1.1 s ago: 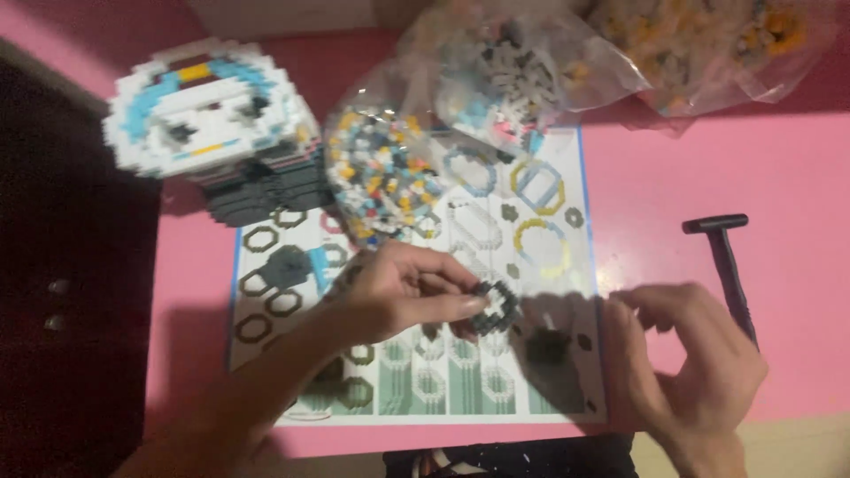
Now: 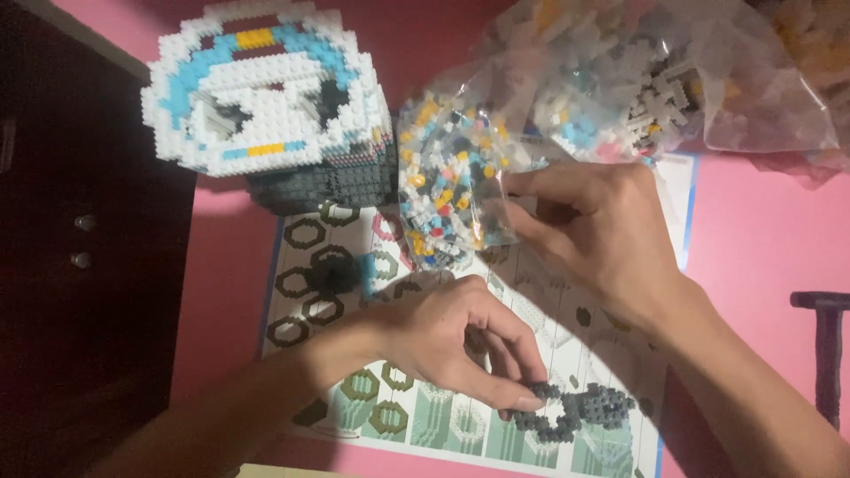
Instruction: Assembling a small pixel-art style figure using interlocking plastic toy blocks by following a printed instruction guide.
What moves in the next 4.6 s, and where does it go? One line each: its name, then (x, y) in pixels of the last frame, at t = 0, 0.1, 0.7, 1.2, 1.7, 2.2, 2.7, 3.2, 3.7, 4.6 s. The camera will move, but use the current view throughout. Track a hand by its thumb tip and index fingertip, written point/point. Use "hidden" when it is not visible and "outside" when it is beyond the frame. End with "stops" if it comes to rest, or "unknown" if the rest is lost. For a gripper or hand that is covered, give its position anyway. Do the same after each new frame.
dark gray ring of toy blocks: (550, 414) (547, 415) (547, 406) (537, 410) (532, 401) (538, 378) (543, 382) (550, 353) (546, 340) (552, 330)
clear bag of small multicolored blocks: (452, 177) (451, 179) (436, 172) (431, 179) (439, 175) (452, 172) (450, 171) (458, 159) stops
left hand: (523, 407)/(540, 386) (522, 411)/(539, 388) (527, 402)/(540, 387) (520, 403)/(532, 391) (511, 400)/(532, 387) (507, 386)/(541, 377) (523, 384)/(541, 370) (512, 348)/(533, 340) (517, 342)/(532, 326) (521, 336)/(540, 320)
right hand: (489, 210)/(497, 195) (478, 206)/(480, 192) (441, 192)/(439, 166) (449, 193)/(455, 173) (523, 208)/(508, 197) (539, 224)/(520, 190) (506, 249)/(502, 197) (561, 215)/(512, 181) (525, 171)/(538, 175) (536, 176)/(514, 163)

